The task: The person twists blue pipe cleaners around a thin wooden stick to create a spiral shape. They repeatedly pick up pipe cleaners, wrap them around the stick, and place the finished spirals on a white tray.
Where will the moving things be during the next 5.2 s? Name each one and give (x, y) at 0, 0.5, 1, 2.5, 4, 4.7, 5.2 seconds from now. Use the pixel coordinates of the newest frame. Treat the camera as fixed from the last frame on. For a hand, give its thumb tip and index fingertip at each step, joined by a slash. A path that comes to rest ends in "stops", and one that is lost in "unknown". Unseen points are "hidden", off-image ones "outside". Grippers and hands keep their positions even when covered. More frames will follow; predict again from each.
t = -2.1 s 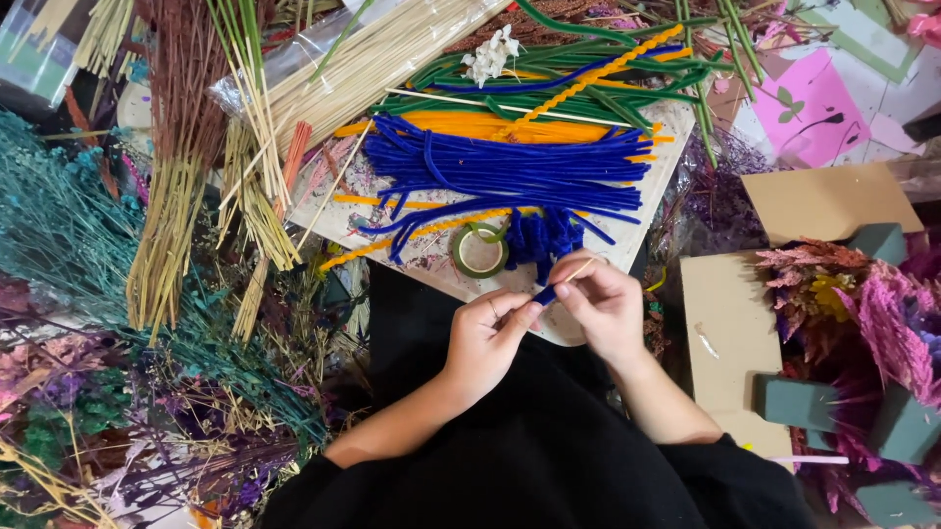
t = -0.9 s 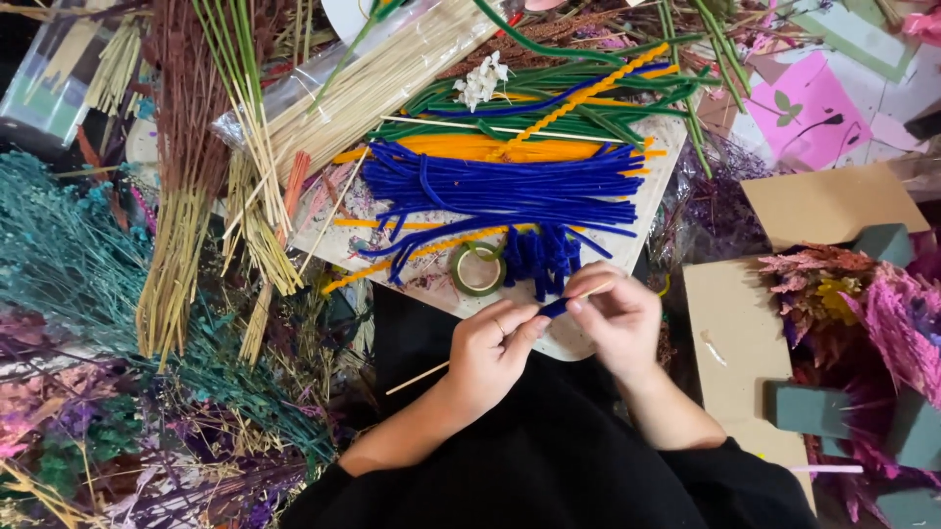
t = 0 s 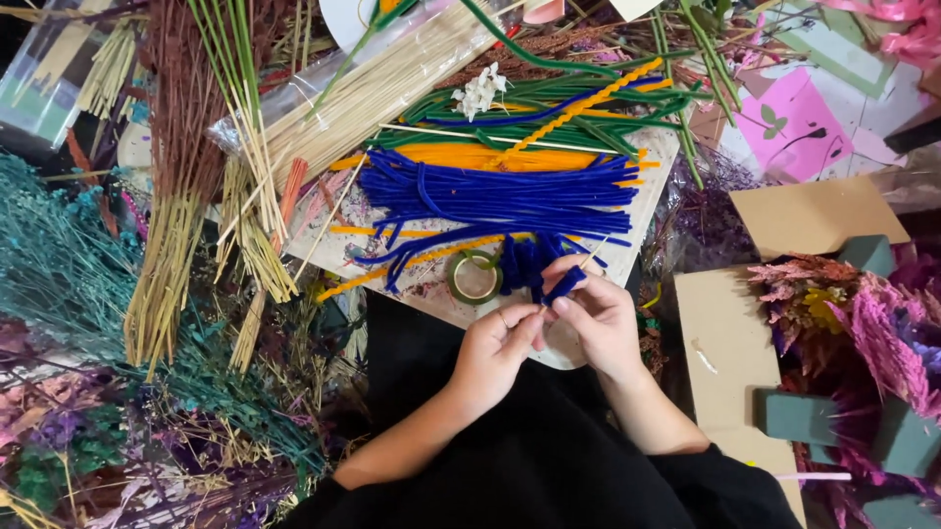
thin wooden stick: (538, 313) (503, 339) (416, 316) (441, 94) (364, 135) stops
blue pipe cleaner spiral: (565, 285) (708, 238) hidden hidden hidden hidden hidden
blue pipe cleaner spiral: hidden hidden hidden hidden (554, 272) (558, 296) (553, 304)
left hand: (537, 316)/(550, 315) (494, 343)/(508, 347) (415, 325)/(430, 317) (424, 108)/(426, 99) (528, 274)/(534, 281) (537, 299)/(533, 301) (541, 317)/(539, 309)
right hand: (553, 300)/(550, 299) (653, 249)/(652, 237) (552, 251)/(564, 251) (554, 279)/(551, 258) (578, 276)/(594, 256) (586, 299)/(581, 298) (570, 311)/(569, 308)

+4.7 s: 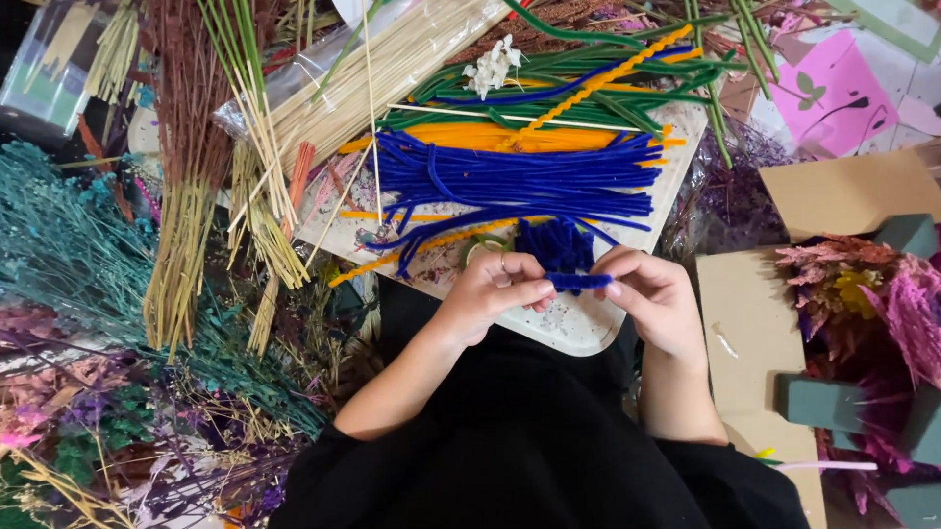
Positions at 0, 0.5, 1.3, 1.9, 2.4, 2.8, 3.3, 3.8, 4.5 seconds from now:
blue pipe cleaner spiral: (576, 282) (571, 290) (570, 286) (558, 276) (562, 273) (558, 267) (546, 280) (537, 286) (527, 262)
left hand: (554, 286)/(550, 287) (558, 304)/(556, 295) (541, 297)/(550, 262) (534, 294)/(535, 276) (543, 299)/(540, 278) (536, 287)/(533, 279) (521, 285)/(524, 281) (481, 299)/(484, 295) (390, 291)/(384, 299)
right hand: (606, 285)/(600, 284) (589, 297)/(588, 294) (587, 293)/(591, 281) (572, 279)/(576, 260) (571, 274)/(578, 253) (573, 269)/(583, 251) (574, 281)/(566, 277) (597, 277)/(586, 280) (667, 226)/(662, 234)

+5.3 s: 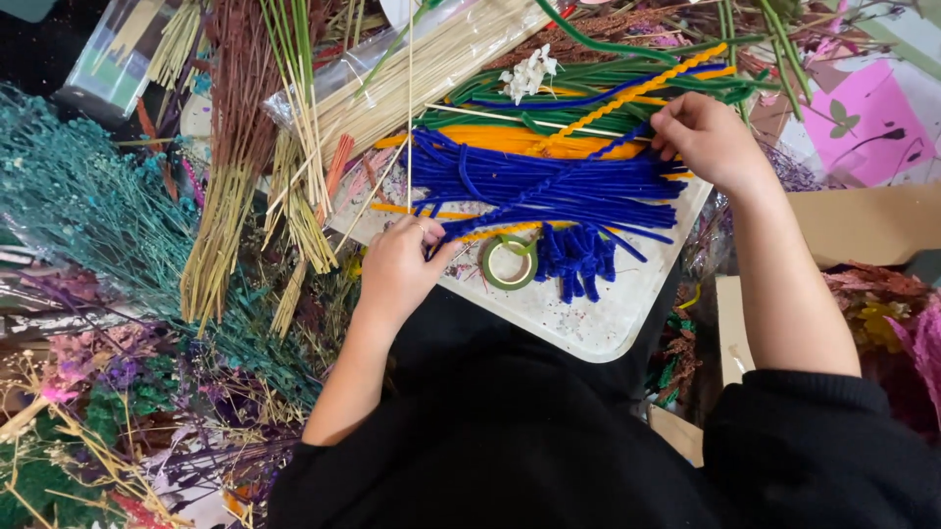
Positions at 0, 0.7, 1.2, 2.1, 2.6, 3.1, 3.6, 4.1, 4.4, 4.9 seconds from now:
left hand: (457, 244)/(441, 240) (457, 246)/(447, 242) (464, 248)/(451, 237) (457, 244)/(451, 238) (445, 243)/(441, 239) (477, 264)/(468, 231) (550, 295)/(555, 273) (548, 297)/(548, 287) (546, 299)/(545, 289) (537, 295)/(536, 290)
right hand: (656, 117)/(659, 128) (649, 143)/(644, 141) (657, 134)/(651, 123) (660, 129)/(658, 133) (659, 128)/(657, 133) (586, 275)/(588, 254) (590, 288)/(586, 275) (593, 294)/(594, 267) (590, 289)/(586, 289) (586, 291)/(582, 292)

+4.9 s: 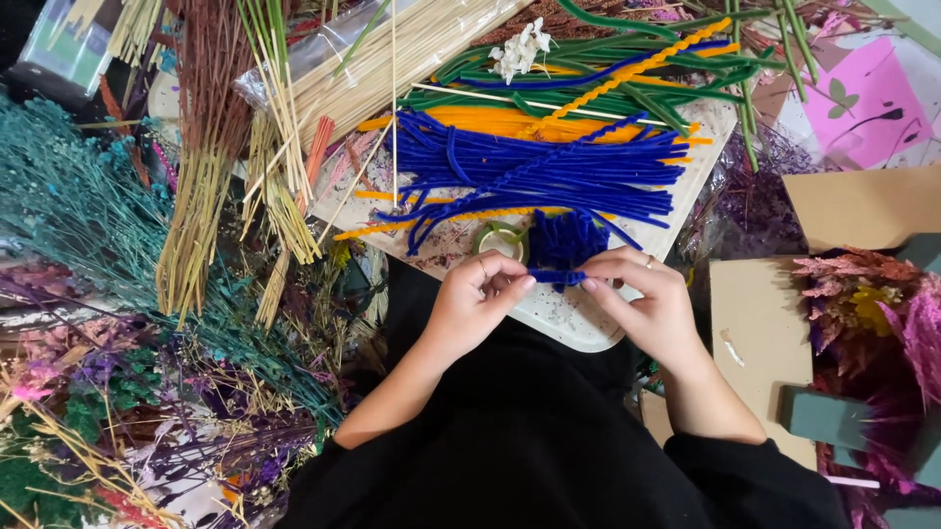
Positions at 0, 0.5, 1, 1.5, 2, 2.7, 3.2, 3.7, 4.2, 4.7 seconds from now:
blue pipe cleaner spiral: (556, 275) (556, 277) (561, 273) (566, 277) (557, 256) (592, 220) (558, 180) (555, 174) stops
left hand: (531, 280)/(530, 276) (533, 290)/(532, 279) (534, 281)/(533, 276) (535, 280)/(542, 278) (462, 274)/(479, 260) (449, 268)/(446, 271) (442, 232)/(440, 233) (435, 235)/(437, 233) (437, 233)/(436, 230) (472, 260)/(468, 254)
right hand: (582, 277)/(577, 278) (578, 287)/(581, 275) (577, 279)/(581, 270) (589, 269)/(582, 267) (648, 236)/(645, 253) (727, 139)/(722, 149) (675, 114)/(679, 130) (674, 109)/(677, 118) (656, 112)/(665, 129) (601, 232)/(601, 222)

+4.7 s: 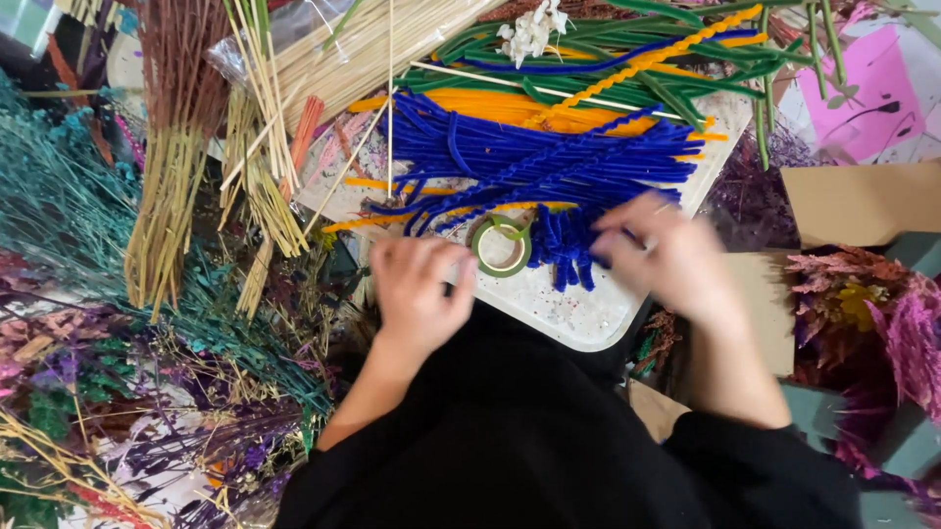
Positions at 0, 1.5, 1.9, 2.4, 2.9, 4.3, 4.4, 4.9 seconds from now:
blue pipe cleaner spiral: hidden (565, 283) (568, 292) (570, 290) (560, 283) (579, 192) (576, 190) (567, 180)
left hand: (471, 258)/(467, 253) (547, 293)/(548, 288) (553, 309)/(549, 304) (545, 306)/(554, 297) (533, 293)/(546, 285) (445, 258)/(439, 258) (448, 254)/(442, 255) (447, 246)/(440, 243)
right hand: (608, 232)/(608, 221) (580, 274)/(581, 265) (590, 280)/(588, 276) (592, 293)/(589, 278) (583, 281)/(585, 276) (714, 142)/(712, 158) (707, 139)/(707, 151) (693, 130)/(696, 137)

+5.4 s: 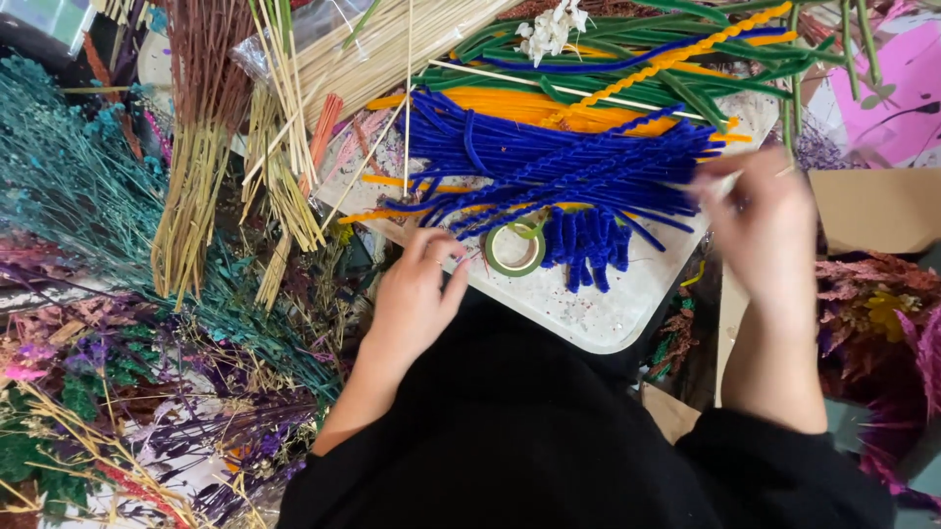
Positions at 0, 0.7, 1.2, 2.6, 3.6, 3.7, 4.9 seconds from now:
blue pipe cleaner spiral: hidden (607, 252) (603, 258) (573, 274) (568, 284) (567, 279) (577, 230)
left hand: (471, 264)/(459, 255) (537, 292)/(533, 287) (537, 295)/(534, 284) (552, 279)/(554, 277) (533, 289)/(523, 310) (527, 287)/(518, 308) (442, 269)/(445, 273)
right hand: (696, 186)/(703, 181) (594, 251)/(605, 244) (595, 255)/(605, 242) (600, 284)/(594, 269) (605, 279)/(604, 287) (614, 276)/(616, 284) (727, 192)/(724, 215)

